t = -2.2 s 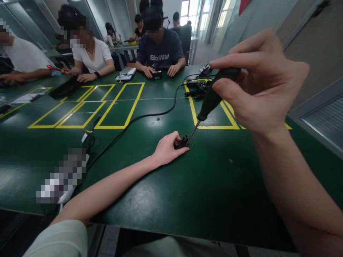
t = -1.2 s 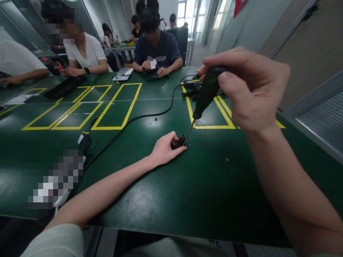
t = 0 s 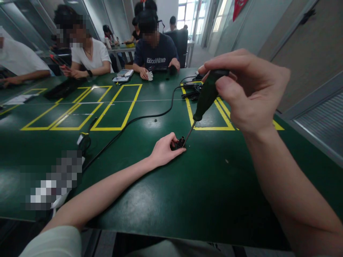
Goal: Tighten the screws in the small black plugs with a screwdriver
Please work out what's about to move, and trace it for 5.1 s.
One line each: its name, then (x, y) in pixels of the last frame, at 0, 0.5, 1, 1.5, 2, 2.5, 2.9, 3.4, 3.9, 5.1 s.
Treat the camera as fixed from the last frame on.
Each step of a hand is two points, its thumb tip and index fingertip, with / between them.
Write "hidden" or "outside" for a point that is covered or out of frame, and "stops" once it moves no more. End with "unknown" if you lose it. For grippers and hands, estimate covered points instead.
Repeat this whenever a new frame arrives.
right hand: (213, 83)/(203, 65) (206, 88)/(205, 66) (211, 87)/(204, 64) (217, 82)/(207, 66) (213, 87)/(214, 69) (211, 86)/(213, 67) (221, 82)/(214, 65) (211, 87)/(211, 69) (203, 93)/(207, 72) (209, 90)/(208, 76)

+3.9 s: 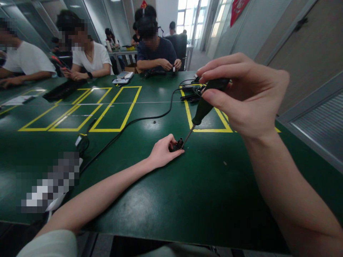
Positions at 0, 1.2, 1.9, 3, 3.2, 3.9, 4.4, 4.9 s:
right hand: (201, 95)/(204, 76) (207, 93)/(205, 79) (211, 90)/(210, 71) (210, 86)/(209, 68) (205, 91)/(211, 71) (207, 89)/(209, 71) (214, 90)/(209, 74) (209, 90)/(209, 68)

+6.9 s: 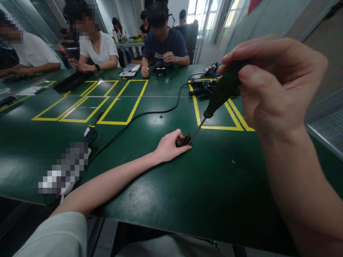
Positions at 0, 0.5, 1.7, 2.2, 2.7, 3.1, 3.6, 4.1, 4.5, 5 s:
dark green-handled screwdriver: (216, 101) (217, 101) (214, 101) (218, 101) (216, 102) (216, 100) (233, 98) (229, 97) (223, 95) (217, 99)
left hand: (191, 148)/(181, 142) (191, 148)/(181, 143) (191, 148)/(181, 143) (192, 148)/(182, 142) (192, 147)/(181, 143) (191, 147)/(181, 143) (191, 148)/(180, 141) (186, 152)/(189, 142) (189, 155)/(186, 138) (189, 152)/(186, 145)
right hand: (234, 74)/(237, 55) (231, 75)/(238, 53) (229, 79)/(244, 57) (232, 79)/(248, 59) (230, 82)/(231, 62) (235, 78)/(230, 59) (256, 63)/(258, 45) (261, 59)/(262, 41) (249, 64)/(250, 45) (235, 71)/(233, 58)

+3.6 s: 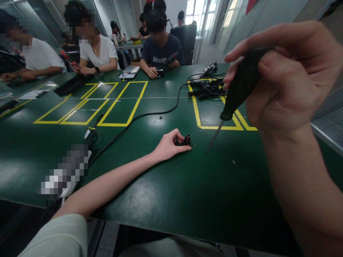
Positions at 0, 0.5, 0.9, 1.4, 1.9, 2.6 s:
dark green-handled screwdriver: (234, 97) (230, 96) (224, 95) (218, 98) stops
left hand: (192, 149)/(181, 142) (188, 153)/(190, 143) (191, 156)/(187, 139) (190, 153)/(187, 145) stops
right hand: (258, 61)/(259, 42) (263, 56)/(264, 38) (250, 62)/(251, 43) (236, 70)/(234, 56) (235, 71)/(234, 59) (232, 71)/(231, 59)

